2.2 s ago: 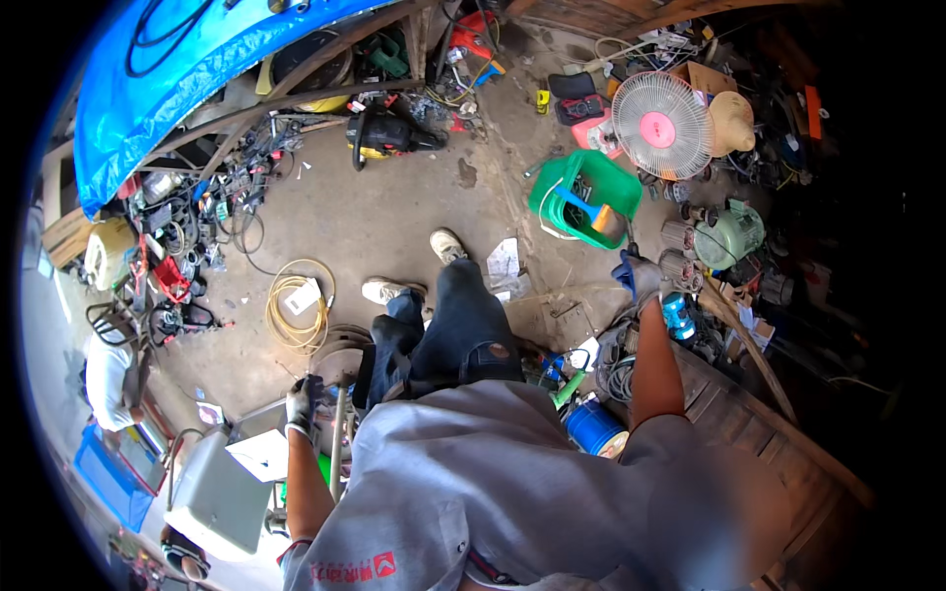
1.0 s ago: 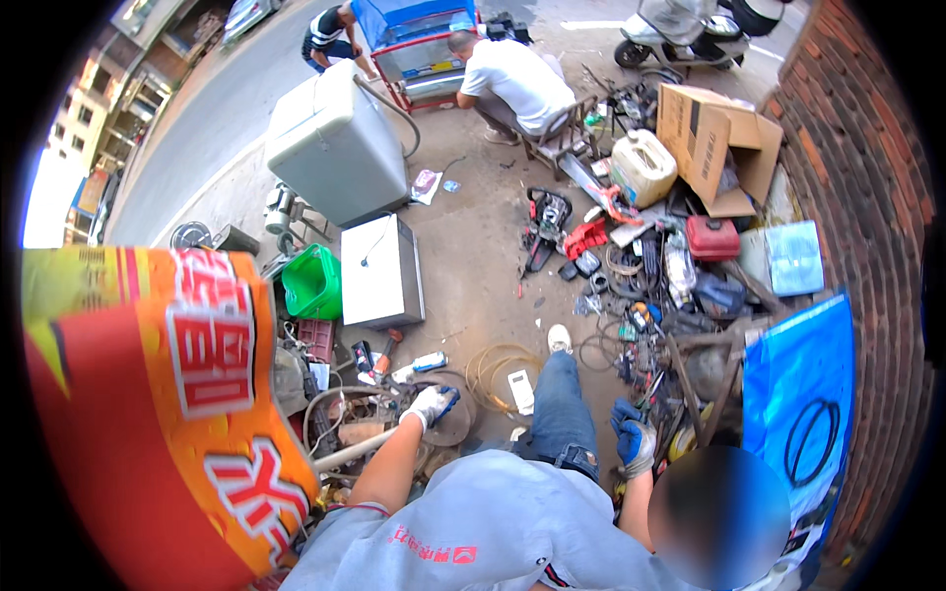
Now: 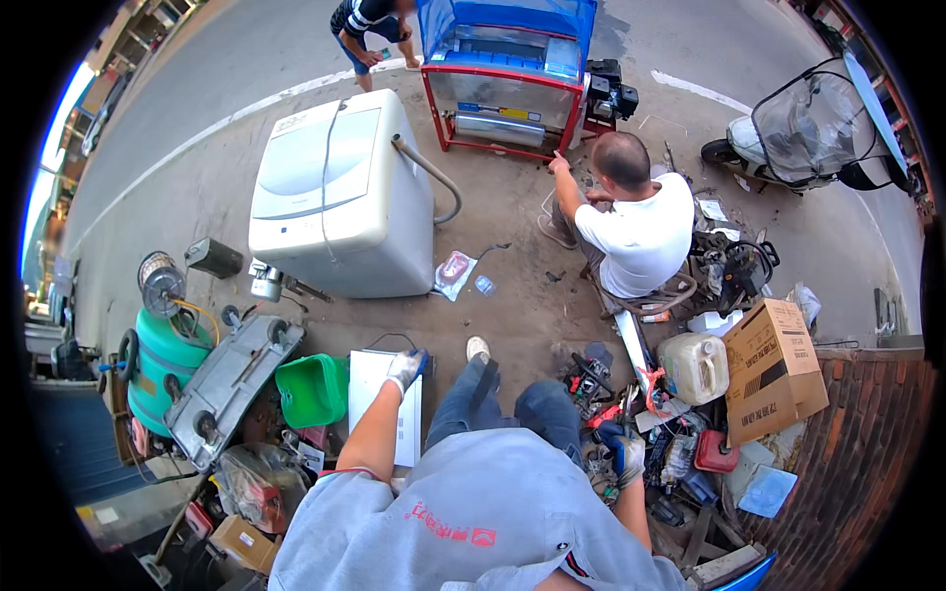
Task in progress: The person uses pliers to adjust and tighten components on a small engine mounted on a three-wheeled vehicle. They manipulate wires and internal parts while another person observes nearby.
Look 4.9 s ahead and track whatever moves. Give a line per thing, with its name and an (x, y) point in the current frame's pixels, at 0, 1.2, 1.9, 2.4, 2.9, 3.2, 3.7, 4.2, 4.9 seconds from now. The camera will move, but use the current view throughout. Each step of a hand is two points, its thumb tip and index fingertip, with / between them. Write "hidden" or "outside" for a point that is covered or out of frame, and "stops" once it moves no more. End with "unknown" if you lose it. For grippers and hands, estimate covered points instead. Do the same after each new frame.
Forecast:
needle-nose pliers with green and black handles: (621, 418) (519, 83) (403, 64) (444, 92) (455, 85) (460, 44) (468, 32) (471, 33) outside
left hand: (425, 351)/(425, 358) (433, 106)/(433, 110) (379, 149)/(375, 162) (361, 189)/(366, 195) (315, 181)/(318, 189) (325, 126)/(326, 132) (370, 39)/(374, 43) (409, 22)/(407, 26) (548, 6)/(546, 11)
right hand: (606, 443)/(604, 439) (520, 91)/(516, 90) (395, 72)/(394, 75) (440, 94)/(442, 96) (450, 88)/(446, 90) (452, 46)/(451, 49) (460, 34)/(458, 35) (467, 30)/(464, 33) outside

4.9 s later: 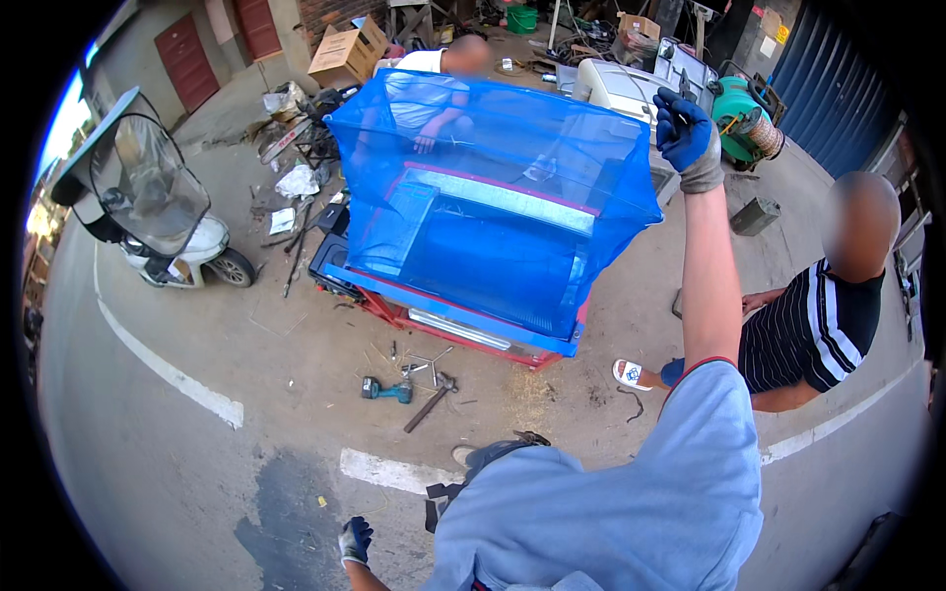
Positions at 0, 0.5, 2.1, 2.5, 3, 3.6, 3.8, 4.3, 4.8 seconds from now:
needle-nose pliers with green and black handles: (677, 106) (564, 341) (266, 334) (279, 306) (315, 275) (323, 285) stops
left hand: (353, 519)/(361, 518) (305, 489)/(310, 495) (272, 262)/(274, 263) (308, 259)/(323, 251) (327, 268)/(340, 257) stops
right hand: (678, 102)/(660, 89) (565, 348)/(555, 349) (254, 328)/(270, 334) (265, 306)/(272, 302) (304, 283)/(305, 274) (309, 288)/(315, 289) stops

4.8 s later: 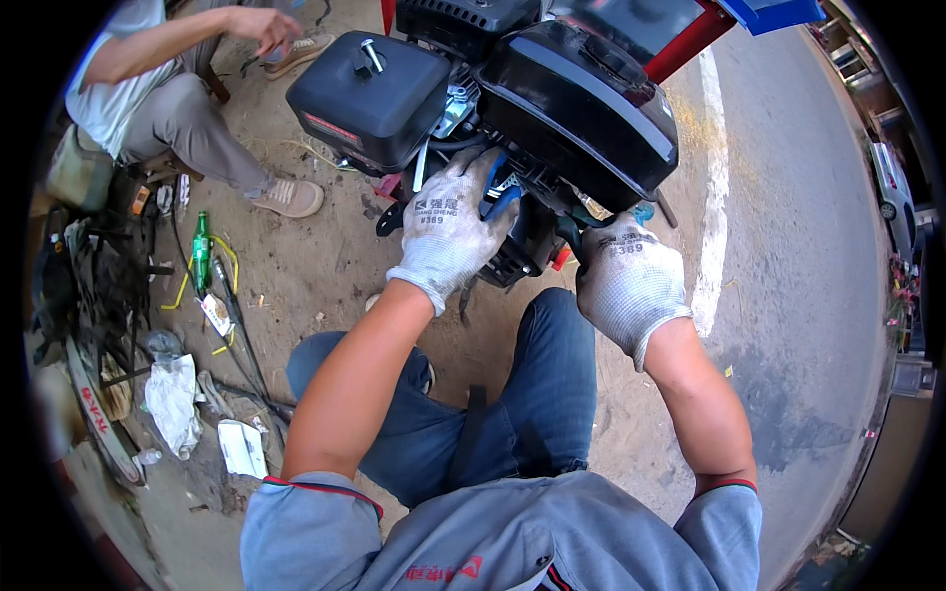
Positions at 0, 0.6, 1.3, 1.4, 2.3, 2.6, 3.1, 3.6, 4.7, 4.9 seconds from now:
needle-nose pliers with green and black handles: (571, 222) (573, 212) (576, 212) (574, 211) (576, 222) (567, 228) (567, 241) (581, 293) (552, 311) (551, 308)
left hand: (509, 203)/(492, 147) (512, 203)/(496, 146) (515, 203)/(500, 144) (514, 202)/(499, 145) (507, 206)/(494, 146) (499, 213)/(494, 151) (512, 226)/(513, 163) (505, 225)/(511, 165) (478, 189)/(499, 143) (472, 177)/(483, 139)
right hand: (598, 275)/(597, 260) (600, 265)/(609, 262) (606, 261)/(614, 257) (602, 263)/(611, 258) (590, 272)/(599, 262) (580, 272)/(587, 261) (573, 293)/(574, 283) (571, 339)/(566, 315) (544, 356)/(535, 329) (545, 354)/(535, 328)

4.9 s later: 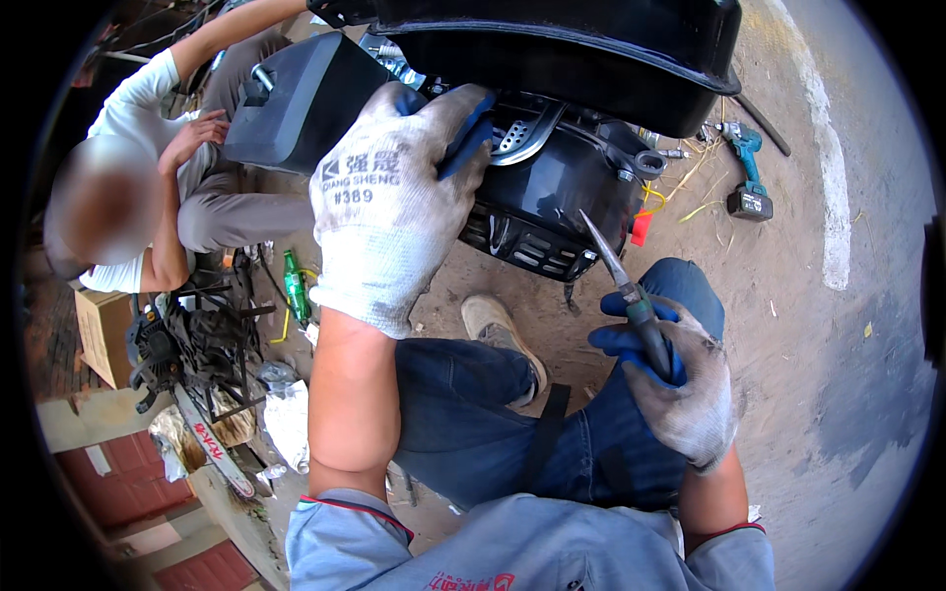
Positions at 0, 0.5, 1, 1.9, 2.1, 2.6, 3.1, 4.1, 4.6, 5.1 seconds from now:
needle-nose pliers with green and black handles: (636, 301) (630, 309) (602, 215) (558, 206) (572, 199) (592, 197) (539, 213) (503, 195) (520, 207) (530, 216)
left hand: (468, 151)/(463, 98) (486, 135)/(485, 112) (498, 135)/(482, 110) (486, 130)/(498, 112) (493, 126)/(499, 111) (506, 128)/(496, 108) (483, 132)/(487, 111) (494, 134)/(499, 115) (509, 146)/(517, 114) (506, 146)/(506, 119)
right hand: (633, 369)/(614, 335) (626, 372)/(603, 340) (604, 279)/(573, 273) (602, 247)/(529, 272) (635, 231)/(548, 249) (641, 232)/(551, 262) (542, 266)/(512, 280) (500, 219)/(472, 248) (527, 217)/(475, 257) (534, 247)/(481, 277)

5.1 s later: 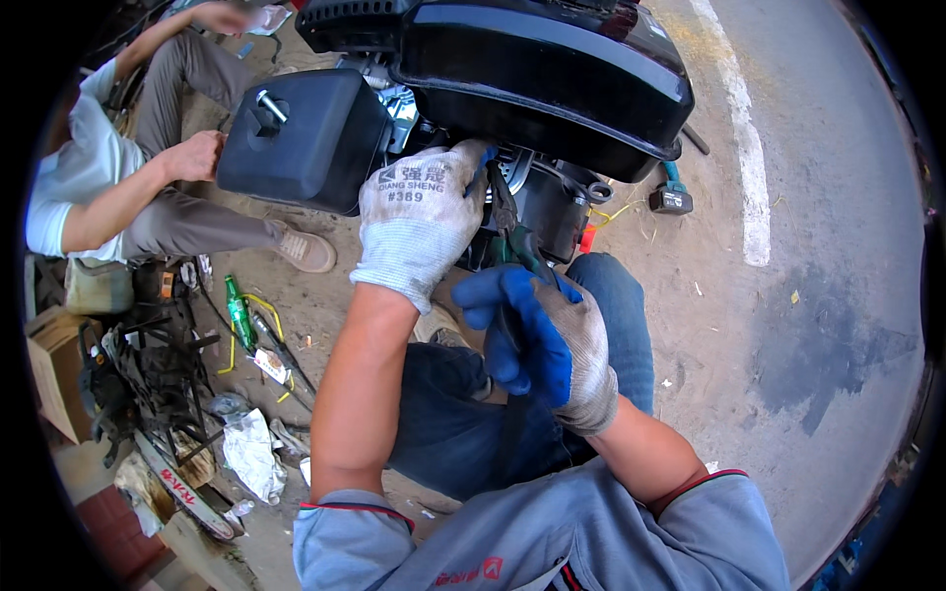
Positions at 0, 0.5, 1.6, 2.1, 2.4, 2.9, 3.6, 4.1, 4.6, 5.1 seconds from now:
needle-nose pliers with green and black handles: (511, 241) (511, 246) (516, 242) (535, 233) (566, 255) (580, 254) (525, 330) (490, 364) (487, 367) (511, 367)
left hand: (476, 176)/(474, 151) (474, 173)/(470, 149) (471, 176)/(462, 158) (471, 176)/(461, 155) (474, 172)/(465, 151) (471, 183)/(462, 144) (389, 232)/(341, 237) (371, 221)/(340, 214) (436, 192)/(345, 192) (436, 202)/(327, 204)
right hand: (519, 266)/(470, 292) (514, 271)/(470, 298) (552, 281)/(515, 299) (592, 255)/(588, 284) (584, 296)/(541, 298) (588, 312)/(583, 279) (544, 381)/(530, 360) (512, 404)/(510, 387) (512, 393)/(507, 380) (505, 370)/(502, 353)

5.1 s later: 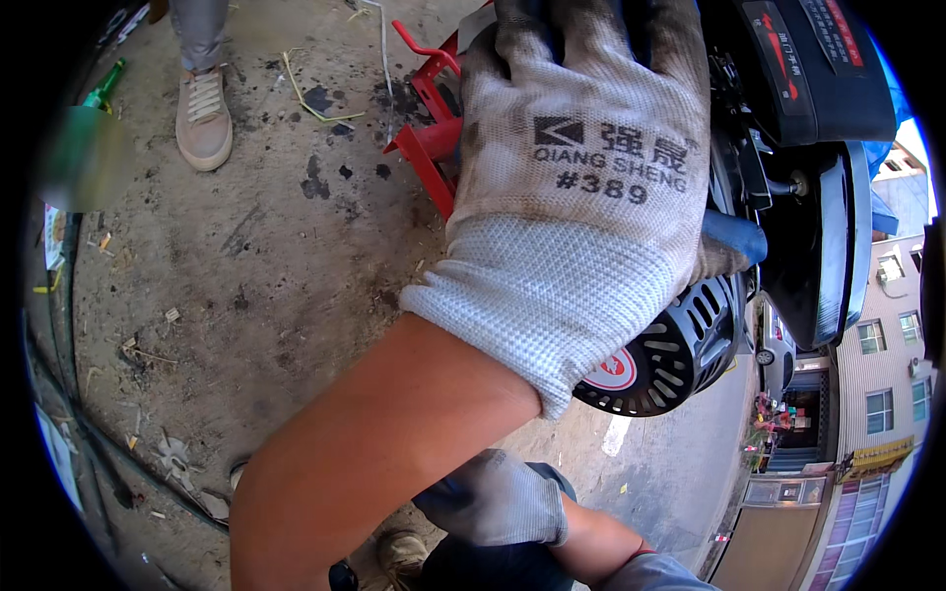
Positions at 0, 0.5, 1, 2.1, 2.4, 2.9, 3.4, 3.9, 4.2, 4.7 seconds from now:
needle-nose pliers with green and black handles: (426, 499) (427, 513) (406, 474) (390, 500) (382, 508) (417, 527) (399, 515) (402, 507) stops
left hand: (689, 225)/(588, 29) (696, 216)/(612, 25) (696, 206)/(658, 37) (629, 139)/outside (671, 155)/outside (621, 64)/outside (626, 77)/outside unknown
right hand: (416, 502)/(409, 472) (414, 510)/(406, 479) (424, 516)/(410, 486) (424, 543)/(423, 524) (420, 552)/(410, 530) (459, 584)/(446, 551) (451, 572)/(429, 532) (449, 566)/(431, 528) (446, 557)/(424, 525) (445, 558)/(423, 521)

